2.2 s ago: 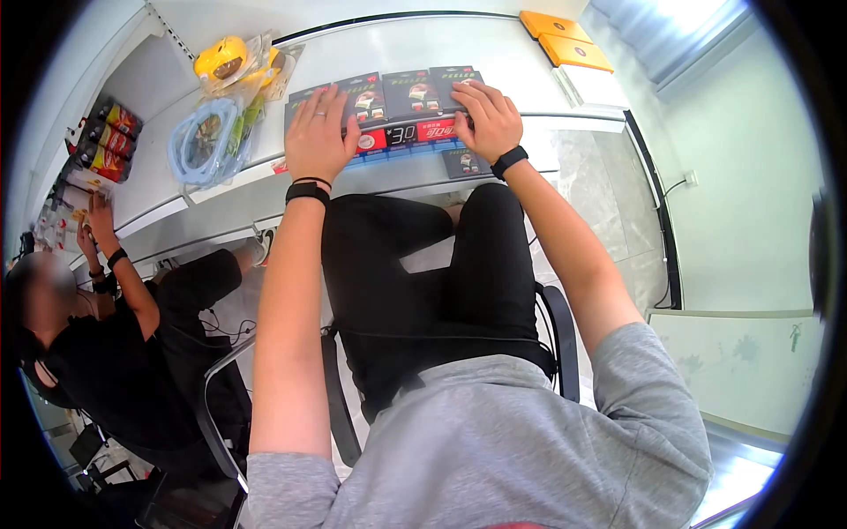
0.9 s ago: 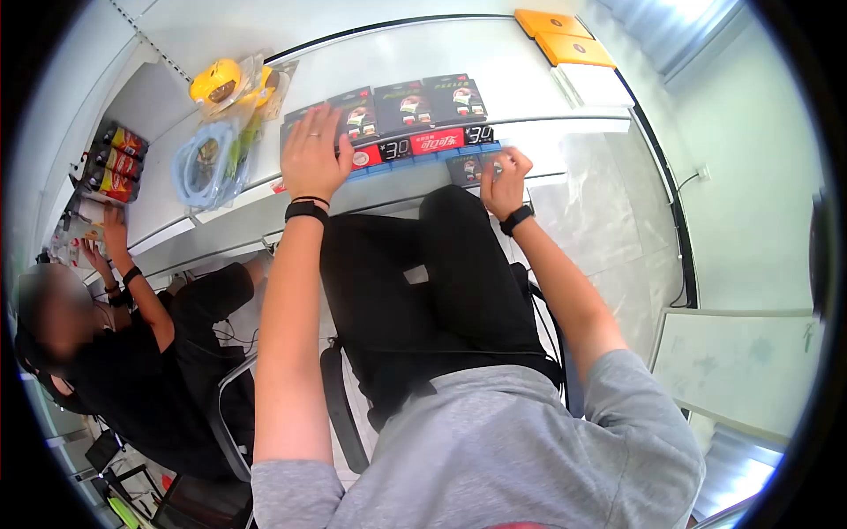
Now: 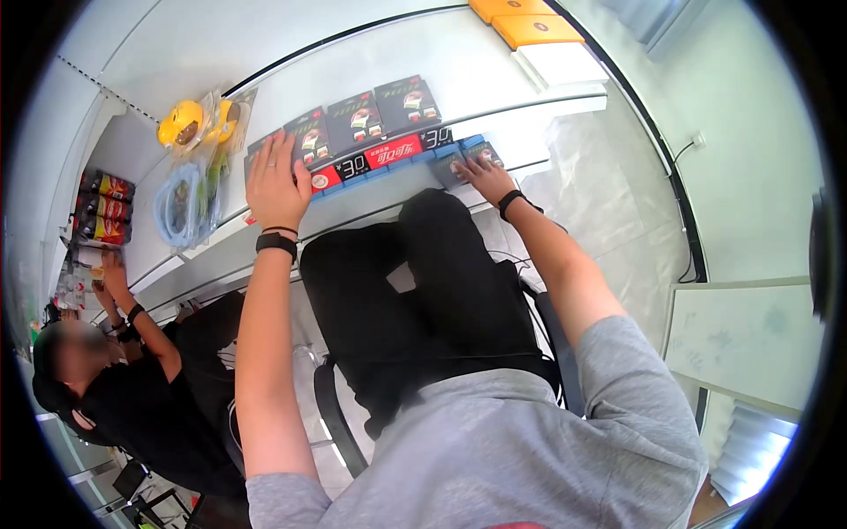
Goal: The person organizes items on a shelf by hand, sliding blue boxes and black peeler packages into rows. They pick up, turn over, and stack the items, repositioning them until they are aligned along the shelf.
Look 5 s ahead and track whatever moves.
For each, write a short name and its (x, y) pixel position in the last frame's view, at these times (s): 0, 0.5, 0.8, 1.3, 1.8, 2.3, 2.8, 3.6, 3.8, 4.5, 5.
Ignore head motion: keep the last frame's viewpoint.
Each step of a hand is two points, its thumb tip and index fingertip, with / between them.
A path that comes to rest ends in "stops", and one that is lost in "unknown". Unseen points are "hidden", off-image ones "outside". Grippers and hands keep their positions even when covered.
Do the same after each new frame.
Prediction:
black peeler package: (449, 171) (455, 172) (454, 172) (463, 171) (517, 135) (451, 91) stops
black peeler package: (482, 159) (486, 162) (485, 162) (478, 165) (528, 140) (491, 78) (504, 77) stops
right hand: (470, 175)/(454, 159) (478, 182)/(463, 163) (475, 178)/(462, 160) (490, 175)/(475, 162) (553, 134)/(545, 108) (495, 108)/(477, 86) (475, 111)/(480, 74) (462, 114)/(459, 82) (452, 113)/(447, 79) unknown

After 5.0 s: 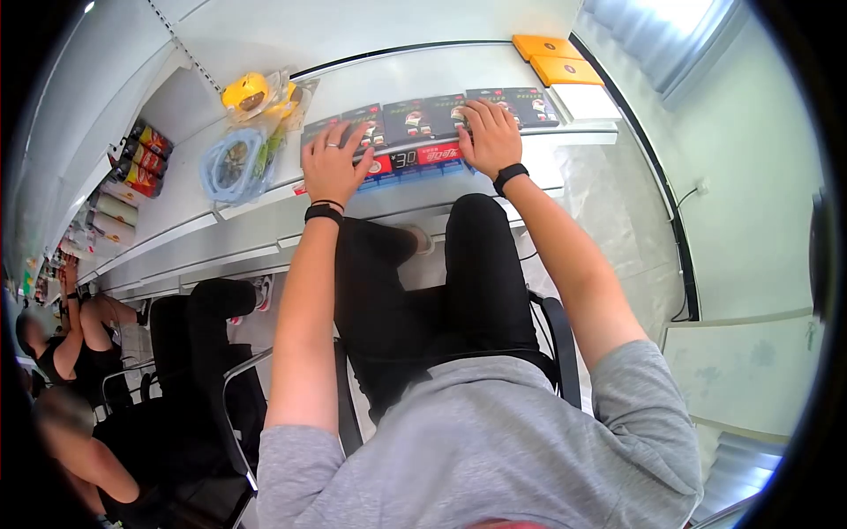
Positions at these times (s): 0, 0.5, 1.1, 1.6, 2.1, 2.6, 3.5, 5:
small blue box: hidden hidden hidden hidden hidden hidden (398, 202) (318, 116)
small blue box: hidden hidden hidden hidden hidden hidden (410, 182) (353, 98)
left hand: (366, 145)/(363, 120) (367, 144)/(364, 122) (367, 144)/(353, 121) (388, 223)/(377, 217) unknown
right hand: (463, 123)/(465, 107) (461, 125)/(463, 104) (426, 245)/(425, 237) (430, 150)/(429, 144) (409, 208)/(404, 203) (391, 227)/(392, 219) (378, 277)/(385, 265) (370, 109)/(358, 88)

